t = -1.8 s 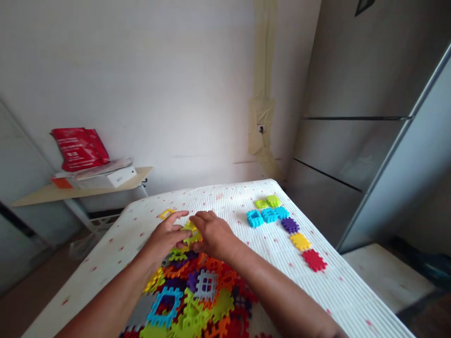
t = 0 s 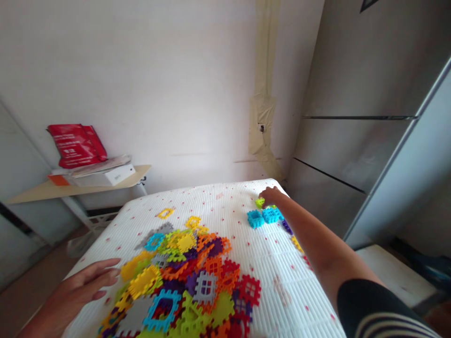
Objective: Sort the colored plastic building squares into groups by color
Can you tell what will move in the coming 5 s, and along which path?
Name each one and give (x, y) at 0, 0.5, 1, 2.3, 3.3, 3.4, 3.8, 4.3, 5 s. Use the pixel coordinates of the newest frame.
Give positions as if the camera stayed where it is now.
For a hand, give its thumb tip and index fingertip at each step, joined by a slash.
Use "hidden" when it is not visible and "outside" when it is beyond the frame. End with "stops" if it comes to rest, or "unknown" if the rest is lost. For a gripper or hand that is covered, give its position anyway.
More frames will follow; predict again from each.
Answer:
lime green square frame piece: hidden hidden hidden (186, 241) (188, 228) (188, 227) (194, 226) (197, 221) (204, 225)
lime green square frame piece: hidden hidden hidden hidden hidden hidden hidden (189, 239) (179, 237)
lime green triangle piece: hidden hidden hidden (179, 255) (182, 256) (182, 257) (180, 266) stops
left hand: (121, 266)/(122, 263) (117, 271)/(122, 262) (175, 246)/(175, 244) (189, 239)/(188, 233) (185, 240)/(190, 231) (186, 239)/(191, 231) (190, 239)/(198, 229) (190, 241)/(194, 228) (183, 233)/(186, 226)
right hand: (265, 210)/(259, 200) (259, 201)/(260, 199) (219, 235)/(211, 225) (220, 227)/(213, 230) (217, 226)/(210, 227) (214, 223)/(207, 225) (205, 223)/(197, 216) (208, 218)/(203, 215) (212, 219)/(205, 219)

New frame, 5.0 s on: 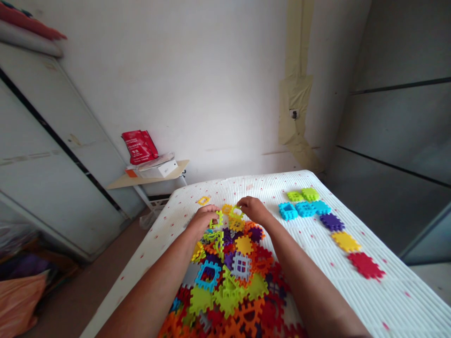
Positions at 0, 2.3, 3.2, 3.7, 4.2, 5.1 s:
lime green square frame piece: (236, 212) (274, 198) (274, 199) (274, 199) hidden hidden
lime green square frame piece: (216, 221) (155, 259) (161, 271) (272, 191) (277, 196) (271, 199)
left hand: (219, 218)/(221, 212) (158, 253)/(159, 245) (166, 254)/(161, 238) (149, 252)/(146, 246) (151, 254)/(147, 249) (166, 258)/(173, 250)
right hand: (243, 208)/(237, 208) (279, 198)/(272, 191) (177, 270)/(170, 255) (277, 194)/(271, 184) (283, 202)/(277, 192) (228, 223)/(218, 224)

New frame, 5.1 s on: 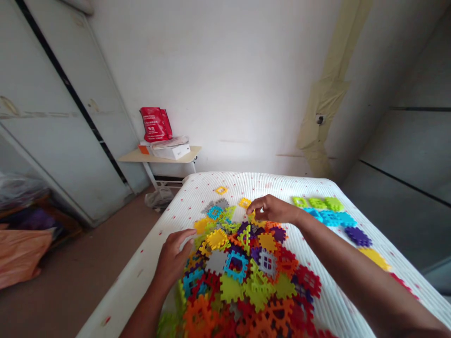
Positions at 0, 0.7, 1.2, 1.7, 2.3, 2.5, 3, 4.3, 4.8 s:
lime green triangle piece: (246, 235) (250, 240) (277, 195) (284, 199) (283, 200) (283, 200) (283, 200) hidden hidden
lime green triangle piece: hidden hidden hidden hidden (230, 226) (230, 226) (230, 225) (276, 213) (278, 212)
left hand: (191, 240)/(195, 232) (196, 241)/(198, 236) (196, 241)/(198, 237) (197, 241)/(198, 237) (197, 242)/(200, 238) stops
right hand: (257, 217)/(246, 216) (259, 244)/(247, 237) (285, 198)/(282, 193) (291, 203)/(287, 198) (279, 200)/(275, 195) (250, 217)/(245, 213) (229, 226)/(231, 222) (282, 207)/(272, 208) (284, 217)/(276, 208)

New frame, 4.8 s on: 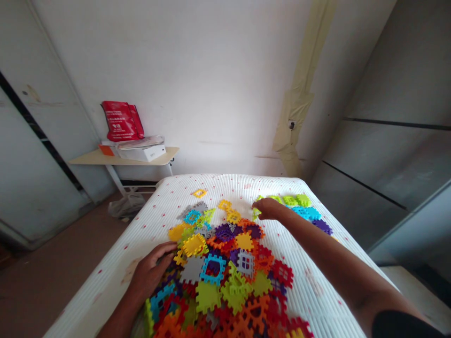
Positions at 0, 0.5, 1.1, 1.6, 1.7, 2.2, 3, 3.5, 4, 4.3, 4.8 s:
lime green triangle piece: (256, 212) (259, 197) stops
lime green window square: hidden hidden hidden hidden (196, 226) (196, 226) (196, 226) (197, 229) (275, 233) (276, 235) (274, 228)
left hand: (175, 252)/(177, 247) (174, 252)/(177, 248) (174, 252)/(177, 248) (174, 252)/(177, 248) (173, 252)/(177, 248) (172, 252)/(176, 247) (181, 234)/(181, 236) (186, 225)/(185, 226) (226, 232)/(228, 237) (239, 241)/(237, 249) (234, 232)/(235, 221)
right hand: (261, 216)/(254, 208) (262, 201)/(262, 195) (263, 202)/(261, 196) (264, 203)/(261, 197) (264, 203)/(261, 197) (258, 200)/(254, 193) (254, 231)/(253, 234) (255, 230)/(253, 233) (248, 240)/(245, 235) (245, 249)/(246, 238) (251, 245)/(245, 229)

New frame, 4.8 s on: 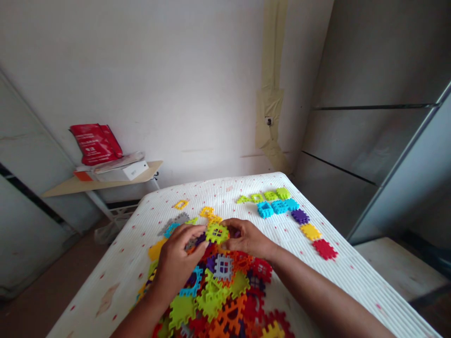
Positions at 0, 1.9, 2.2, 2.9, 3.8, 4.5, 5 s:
lime green window square: (217, 233) (269, 193) stops
lime green triangle piece: (191, 225) (191, 225) (191, 225) (191, 225) (201, 219) (207, 238) (242, 198)
right hand: (221, 250)/(218, 235) (278, 199)/(268, 191) (277, 199)/(268, 192) (253, 234)/(255, 240) (252, 234)/(251, 239) (216, 240)/(208, 236) (247, 196)/(245, 192)

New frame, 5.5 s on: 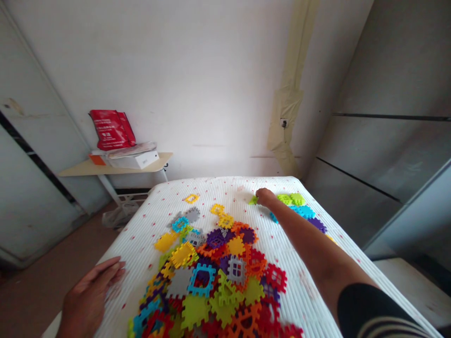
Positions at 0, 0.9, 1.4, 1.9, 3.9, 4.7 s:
lime green triangle piece: (185, 233) (185, 233) (194, 222) (221, 224) (253, 201) (253, 201)
left hand: (122, 262)/(120, 260) (183, 238)/(179, 242) (186, 229)/(186, 235) (210, 227)/(210, 239) (106, 271)/(110, 275) (112, 272)/(115, 274)
right hand: (260, 202)/(258, 197) (262, 238)/(261, 242) (264, 241)/(265, 248) (231, 236)/(226, 220) (258, 204)/(253, 197) unknown

